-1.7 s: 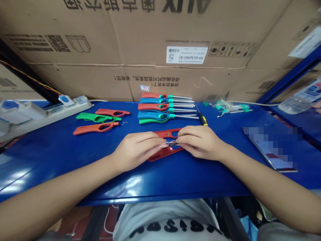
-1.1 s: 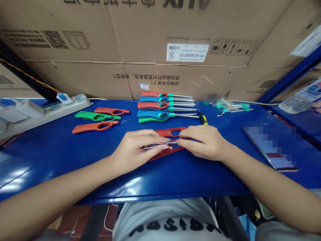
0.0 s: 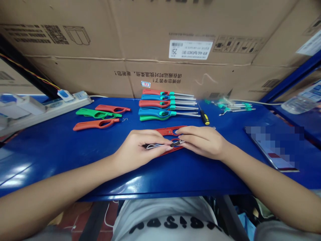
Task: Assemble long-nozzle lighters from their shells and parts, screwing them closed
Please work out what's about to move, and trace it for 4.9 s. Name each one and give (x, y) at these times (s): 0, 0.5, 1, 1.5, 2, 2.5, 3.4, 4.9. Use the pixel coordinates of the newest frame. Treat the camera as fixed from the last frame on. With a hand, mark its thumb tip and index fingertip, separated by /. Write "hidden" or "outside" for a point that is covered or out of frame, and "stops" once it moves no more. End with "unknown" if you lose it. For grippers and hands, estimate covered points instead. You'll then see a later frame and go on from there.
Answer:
left hand: (170, 148)/(176, 145) (170, 144)/(173, 143) (169, 143)/(172, 144) (169, 149)/(175, 146) (167, 146)/(171, 142) (168, 147)/(171, 144) (172, 150)/(176, 144) (168, 144)/(170, 138)
right hand: (182, 144)/(180, 142) (177, 147)/(176, 142) (181, 143)/(179, 139) (180, 147)/(172, 144) (179, 147)/(174, 145) (178, 147)/(173, 145) (176, 149)/(182, 150) (180, 142)/(175, 139)

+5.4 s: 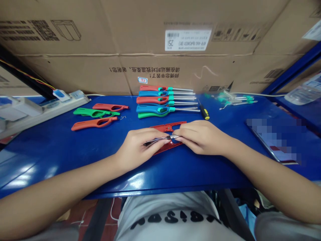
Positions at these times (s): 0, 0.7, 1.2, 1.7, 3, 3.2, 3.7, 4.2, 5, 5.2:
metal nozzle tube with wires: (176, 137) (173, 139) (173, 141) (176, 145) (192, 135) (192, 136) (189, 138) (189, 140) stops
left hand: (167, 142)/(170, 139) (168, 145)/(171, 142) (168, 146)/(171, 145) (172, 152)/(174, 148) (162, 148)/(168, 137) (162, 148)/(168, 138) stops
right hand: (179, 139)/(174, 137) (179, 138)/(175, 138) (179, 139)/(175, 139) (173, 149)/(182, 149) (189, 139)/(193, 140) (190, 141)/(192, 142) (191, 136)/(191, 141) (194, 139)/(194, 143) (196, 138)/(197, 145) (196, 139)/(198, 145)

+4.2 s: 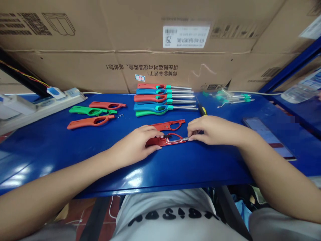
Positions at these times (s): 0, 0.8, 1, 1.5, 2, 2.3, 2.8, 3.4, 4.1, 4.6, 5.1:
metal nozzle tube with wires: (187, 139) (187, 139) (187, 139) (189, 138) (188, 139) (189, 138) (189, 140) (189, 137) (189, 138) (191, 138) (212, 129)
left hand: (161, 146)/(166, 137) (161, 146)/(166, 138) (161, 146)/(166, 139) (161, 146)/(165, 140) (161, 146)/(166, 141) (161, 145)/(165, 139) (162, 145)/(165, 141) (162, 146)/(169, 141) (162, 146)/(170, 146) (159, 149)/(167, 144) (163, 146)/(166, 138)
right hand: (192, 137)/(192, 141) (193, 136)/(195, 143) (193, 137)/(195, 143) (185, 144)/(181, 138) (183, 143)/(182, 141) (184, 143)/(185, 141) (184, 145)/(186, 143) (179, 142)/(180, 143) (181, 143)/(176, 144) (179, 144)/(179, 147) (174, 137)/(174, 140)

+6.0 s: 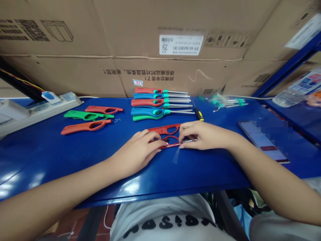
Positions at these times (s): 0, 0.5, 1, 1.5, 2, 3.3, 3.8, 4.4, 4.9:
red lighter shell half: (167, 143) (165, 143) (165, 143) (165, 143) (165, 143) (160, 145) stops
teal plastic trigger: hidden hidden hidden hidden (212, 104) (168, 142) (166, 142) (164, 143) (164, 143)
right hand: (181, 148)/(181, 146) (215, 112)/(213, 106) (215, 106)/(213, 104) (214, 106)/(211, 102) (211, 106)/(208, 102) (177, 141)/(178, 143) (173, 144)/(175, 145) (173, 143)/(174, 148) (179, 144)/(172, 147)

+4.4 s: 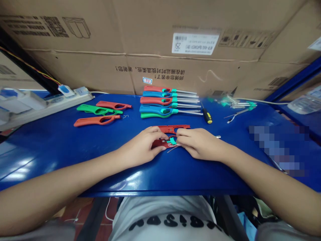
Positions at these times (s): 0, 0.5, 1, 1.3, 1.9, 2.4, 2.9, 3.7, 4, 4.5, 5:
red lighter shell half: (164, 143) (166, 144) (168, 143) (169, 142) (169, 141) (167, 142) (171, 143) stops
small white valve with thin tube: hidden hidden hidden hidden hidden (216, 103) (171, 139) (166, 133) (169, 135) stops
left hand: (165, 146)/(169, 142) (167, 147)/(172, 145) (166, 148)/(169, 145) (167, 146)/(167, 147) (165, 147)/(166, 145) (166, 147)/(173, 136) (171, 144)/(178, 136) (167, 133)/(171, 137) (169, 138)/(175, 139) (169, 138)/(173, 139) (170, 138)/(172, 138)
right hand: (180, 143)/(180, 147) (185, 143)/(178, 146) (186, 131)/(183, 132) (204, 112)/(199, 110) unknown

